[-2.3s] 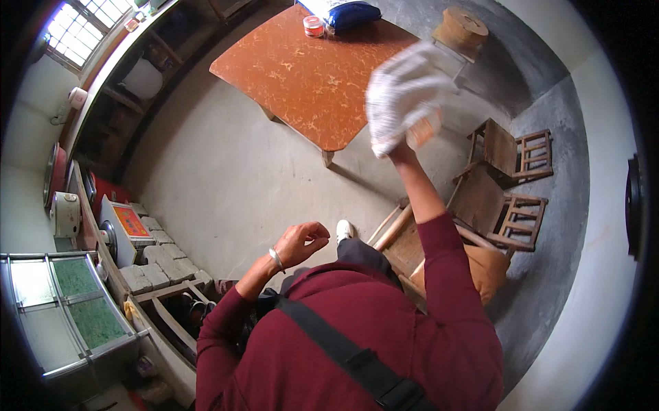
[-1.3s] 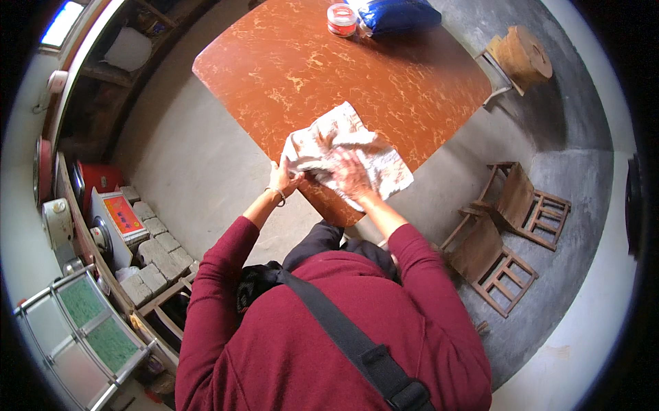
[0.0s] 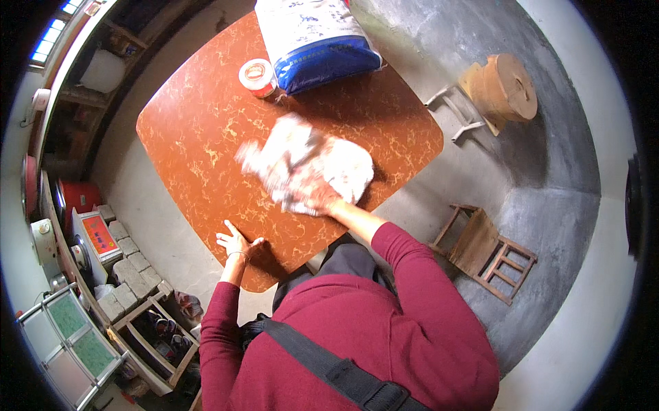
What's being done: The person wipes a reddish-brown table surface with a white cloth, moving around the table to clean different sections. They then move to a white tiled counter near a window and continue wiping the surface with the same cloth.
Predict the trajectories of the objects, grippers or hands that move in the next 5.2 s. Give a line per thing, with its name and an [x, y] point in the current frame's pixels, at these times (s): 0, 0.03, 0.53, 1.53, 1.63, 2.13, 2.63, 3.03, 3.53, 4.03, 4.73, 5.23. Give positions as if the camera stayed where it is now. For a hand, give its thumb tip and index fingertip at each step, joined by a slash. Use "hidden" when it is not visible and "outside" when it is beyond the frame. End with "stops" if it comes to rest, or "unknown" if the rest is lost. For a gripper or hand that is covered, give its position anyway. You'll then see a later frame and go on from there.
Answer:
white cloth: [307, 164] [303, 172] [418, 116] [347, 179] [300, 189] [400, 149] [319, 141] [335, 186] [361, 126] [284, 162] [263, 184] [274, 215]
left hand: [264, 241]/[222, 222] [265, 240]/[223, 221] [264, 244]/[221, 224] [265, 242]/[223, 221] [263, 243]/[222, 221] [263, 241]/[223, 219] [261, 241]/[221, 219] [264, 239]/[224, 218] [265, 239]/[224, 217] [263, 238]/[223, 216] [251, 255]/[214, 258] [253, 253]/[216, 255]
right hand: [300, 198]/[293, 189] [300, 197]/[292, 189] [400, 118]/[407, 110] [337, 198]/[333, 190] [311, 208]/[302, 201] [383, 168]/[384, 158] [323, 154]/[314, 146] [332, 213]/[322, 207] [352, 148]/[348, 139] [298, 181]/[290, 170] [281, 199]/[272, 188] [288, 243]/[274, 234]

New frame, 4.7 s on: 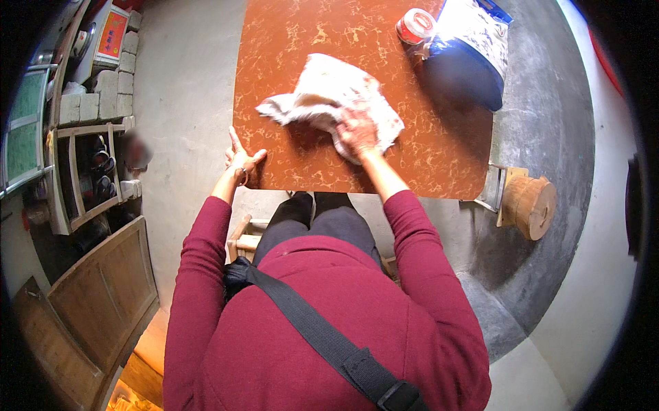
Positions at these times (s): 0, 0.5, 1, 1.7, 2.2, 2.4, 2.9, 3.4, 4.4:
white cloth: [338, 105] [325, 137] [361, 152] [354, 150] [399, 132] [342, 140] [375, 155] [399, 129] [412, 121]
right hand: [340, 129]/[342, 115] [312, 169]/[308, 152] [342, 169]/[341, 153] [334, 164]/[332, 147] [373, 141]/[388, 131] [322, 155]/[324, 139] [348, 162]/[362, 148] [373, 140]/[389, 132] [400, 142]/[404, 129]

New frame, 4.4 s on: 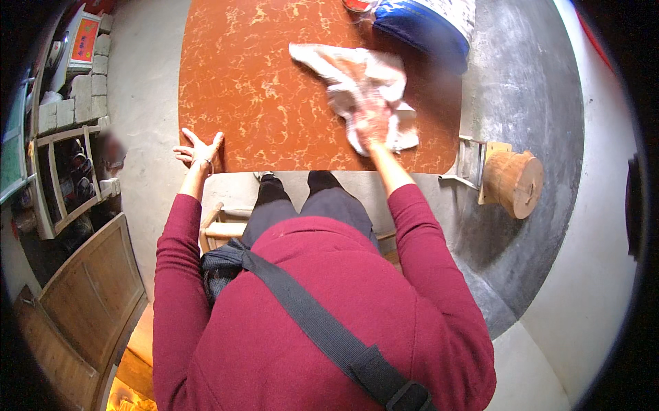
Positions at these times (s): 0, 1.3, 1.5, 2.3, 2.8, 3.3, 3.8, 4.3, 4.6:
white cloth: [367, 92] [440, 102] [435, 132] [332, 112] [344, 98] [260, 92] [264, 117] [221, 137] [201, 110]
left hand: [223, 136]/[183, 130] [233, 142]/[188, 132] [235, 143]/[189, 133] [240, 139]/[193, 131] unknown
right hand: [354, 116]/[358, 102] [421, 98]/[428, 89] [417, 132]/[426, 129] [322, 141]/[314, 125] [323, 115]/[321, 98] [309, 69]/[306, 58] [357, 69]/[366, 53] unknown

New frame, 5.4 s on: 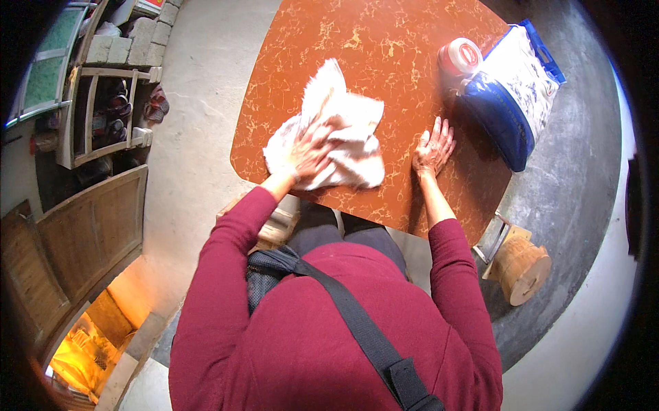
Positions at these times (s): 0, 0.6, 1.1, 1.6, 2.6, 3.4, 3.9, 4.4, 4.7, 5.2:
white cloth: [329, 134] [328, 116] [326, 80] [289, 76] [283, 148] [274, 121] [277, 148] [338, 132] [291, 75] [318, 140]
left hand: [325, 156]/[327, 142] [319, 140]/[324, 124] [330, 106]/[329, 91] [302, 91]/[298, 77] [278, 171]/[275, 164] [273, 140]/[271, 131] [273, 167]/[271, 161] [327, 152]/[328, 144] [295, 91]/[292, 79] [308, 156]/[310, 147]

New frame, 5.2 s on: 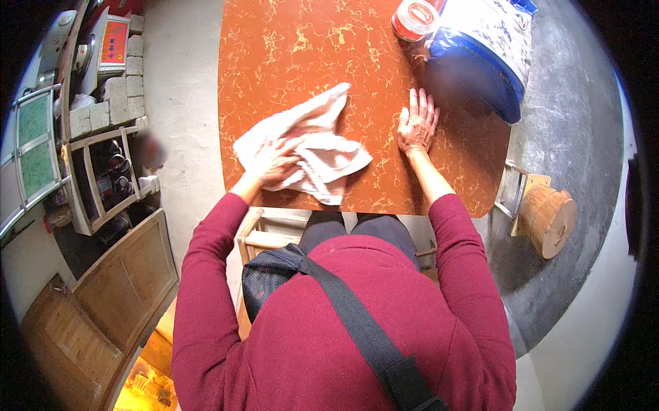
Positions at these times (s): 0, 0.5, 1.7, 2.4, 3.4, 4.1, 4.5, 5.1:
white cloth: [304, 147] [330, 115] [282, 161] [303, 162] [264, 118] [335, 117] [263, 163] [270, 151]
left hand: [298, 166]/[298, 156] [325, 144]/[321, 137] [284, 185]/[280, 177] [299, 188]/[299, 179] [274, 133]/[270, 123] [340, 144]/[338, 138] [259, 187]/[258, 180] [275, 168]/[273, 162]

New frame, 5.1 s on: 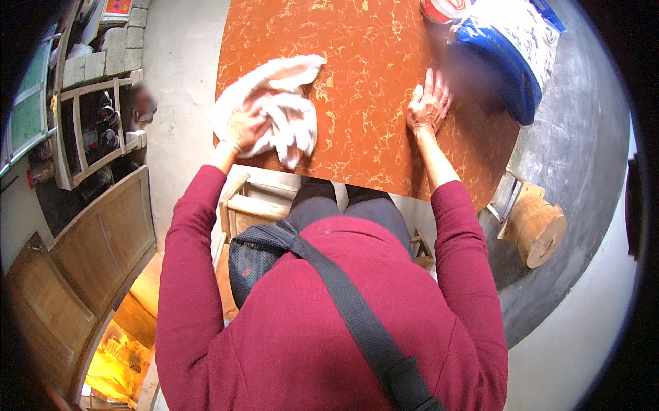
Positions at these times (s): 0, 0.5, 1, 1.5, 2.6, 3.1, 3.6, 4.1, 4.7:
white cloth: [268, 108] [326, 106] [326, 106] [326, 106] [277, 103] [273, 124] [314, 84] [294, 63] [322, 82]
left hand: [271, 127]/[269, 120] [293, 152]/[303, 131] [241, 238]/[256, 246] [251, 248]/[261, 250] [271, 128]/[270, 121] [266, 151]/[267, 133] [309, 111]/[312, 101] [294, 88]/[293, 72] [252, 94]/[221, 81]

